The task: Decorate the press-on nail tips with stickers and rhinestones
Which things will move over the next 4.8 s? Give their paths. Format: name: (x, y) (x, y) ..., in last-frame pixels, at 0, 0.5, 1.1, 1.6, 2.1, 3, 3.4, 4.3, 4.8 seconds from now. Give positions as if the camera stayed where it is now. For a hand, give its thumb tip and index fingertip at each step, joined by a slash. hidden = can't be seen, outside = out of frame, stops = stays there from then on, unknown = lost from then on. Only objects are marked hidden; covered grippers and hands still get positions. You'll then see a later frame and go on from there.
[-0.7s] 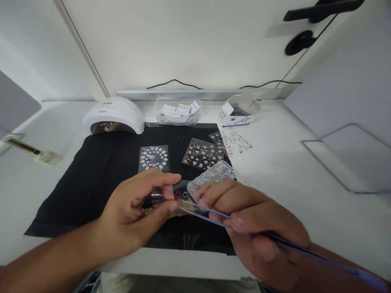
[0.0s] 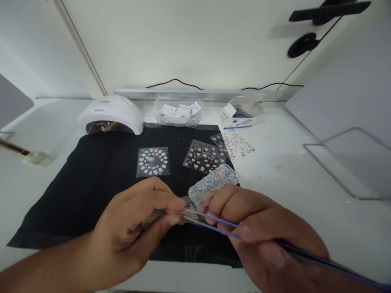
purple tweezers: (281, 244) (272, 250) (265, 244) (263, 244) (262, 245) (289, 227) (263, 184) (253, 188) (250, 186)
clear sticker sheet with colored rings: (180, 212) (181, 215) (179, 218) (179, 223) (178, 226) (149, 183) (144, 172) (150, 169) (150, 169)
left hand: (172, 215)/(187, 210) (177, 219)/(193, 204) (178, 223)/(193, 209) (180, 224)/(194, 214) (182, 226)/(194, 214) (148, 162)/(145, 144) (150, 168)/(152, 147) (192, 220)/(189, 216) (193, 216)/(192, 214)

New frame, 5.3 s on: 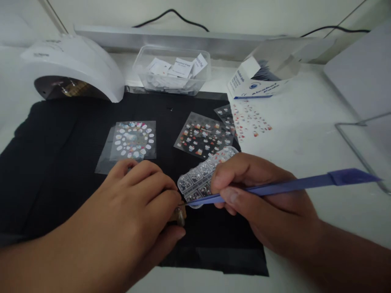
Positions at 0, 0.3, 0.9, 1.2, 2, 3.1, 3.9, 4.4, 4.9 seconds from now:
purple tweezers: (282, 186) (282, 185) (281, 182) (280, 181) (279, 180) (280, 181) (296, 169) (320, 159) (341, 156)
left hand: (180, 217)/(178, 213) (178, 215)/(175, 216) (179, 214)/(175, 216) (179, 213)/(173, 217) (178, 214)/(175, 215) (176, 212)/(176, 213) (177, 216)/(179, 222) (175, 214)/(190, 206) (181, 215)/(188, 218)
right hand: (218, 184)/(216, 192) (217, 183)/(216, 191) (215, 183)/(216, 192) (216, 180)/(218, 188) (216, 180)/(219, 187) (216, 181)/(218, 188) (229, 168)/(238, 169) (245, 154)/(258, 153) (258, 147)/(272, 147)

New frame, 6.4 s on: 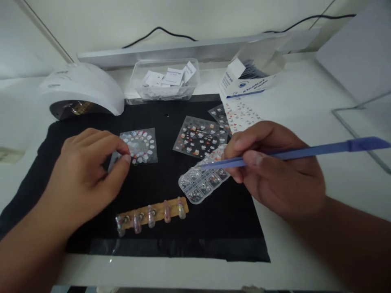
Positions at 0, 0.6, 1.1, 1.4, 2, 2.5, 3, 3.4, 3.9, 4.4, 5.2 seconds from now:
purple tweezers: (290, 154) (258, 168) (349, 146) (347, 149) hidden hidden hidden hidden hidden hidden hidden
Hello Kitty sticker sheet: (197, 138) (197, 138) (197, 138) (197, 138) (197, 138) (204, 140) (155, 149) (129, 143) (151, 160) (158, 156) (155, 151)
left hand: (127, 152)/(127, 157) (115, 143)/(119, 142) (119, 134)/(101, 157) (135, 141)/(133, 127) (183, 153)/(189, 133) (189, 149)/(197, 137) (109, 156)/(130, 132) unknown
right hand: (241, 150)/(238, 152) (232, 169)/(222, 162) (278, 135)/(279, 124) (282, 137)/(284, 126) unknown

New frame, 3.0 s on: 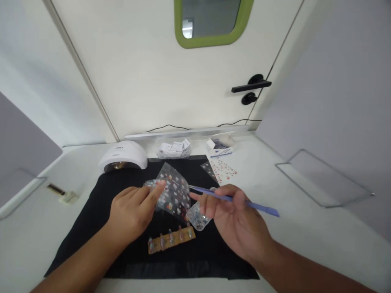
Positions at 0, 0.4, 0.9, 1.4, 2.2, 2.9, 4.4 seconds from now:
purple tweezers: (235, 201) (215, 194) (212, 190) (202, 198) (198, 199) (197, 197) (203, 205)
Hello Kitty sticker sheet: (171, 191) (165, 187) (174, 195) (174, 195) (173, 192) (172, 193) (173, 205)
left hand: (152, 194)/(165, 182) (142, 192)/(154, 177) (147, 221)/(159, 189) (162, 211)/(163, 190) (158, 208)/(157, 182) (157, 207)/(157, 188) (166, 209)/(165, 193)
right hand: (241, 188)/(217, 190) (223, 181)/(205, 182) (218, 186)/(199, 187) (207, 198)/(187, 196) (204, 202)/(183, 201) (204, 200)/(186, 196) (207, 215)/(185, 205)

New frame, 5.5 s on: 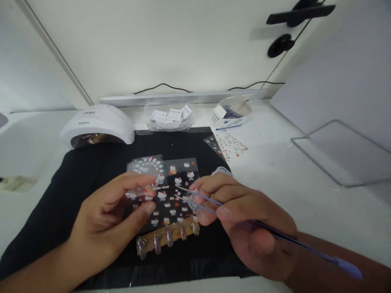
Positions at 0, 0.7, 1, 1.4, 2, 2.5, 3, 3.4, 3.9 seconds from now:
purple tweezers: (266, 227) (253, 222) (253, 219) (268, 223) (254, 222) (248, 233) (248, 227) (241, 212) (244, 224)
Hello Kitty sticker sheet: (165, 195) (159, 183) (161, 178) (168, 169) (165, 175) (159, 182) (158, 180) (158, 184) (157, 184)
left hand: (150, 202)/(157, 183) (151, 203)/(146, 168) (150, 204)/(142, 167) (138, 194)/(153, 189) (140, 198)/(138, 160) (161, 209)/(162, 188) (161, 209)/(161, 180) (148, 195)/(157, 178) (161, 208)/(158, 175)
right hand: (269, 245)/(214, 219) (255, 236)/(208, 209) (257, 234)/(211, 206) (268, 231)/(225, 203) (252, 223)/(213, 201) (251, 251)/(203, 219) (255, 234)/(204, 219) (243, 206)/(203, 200) (255, 232)/(200, 217)

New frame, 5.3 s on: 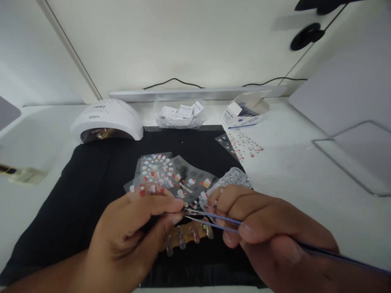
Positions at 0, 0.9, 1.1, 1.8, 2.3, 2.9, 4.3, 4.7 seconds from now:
purple tweezers: (287, 243) (286, 245) (283, 244) (281, 245) (283, 229) (307, 208) (291, 210) (290, 209)
Hello Kitty sticker sheet: (174, 191) (176, 198) (176, 197) (175, 196) (174, 190) (153, 174) stops
left hand: (174, 211)/(187, 210) (175, 220)/(187, 221) (174, 221)/(186, 220) (177, 225)/(188, 219) (176, 218)/(183, 199) (136, 165)/(130, 134) (192, 229)/(205, 238) (193, 229)/(205, 235)
right hand: (284, 247)/(239, 243) (286, 261)/(242, 253) (282, 261)/(239, 252) (280, 259)/(237, 248) (268, 224)/(238, 222) (262, 201)/(256, 204) (278, 210)/(260, 219) (272, 205)/(258, 213)

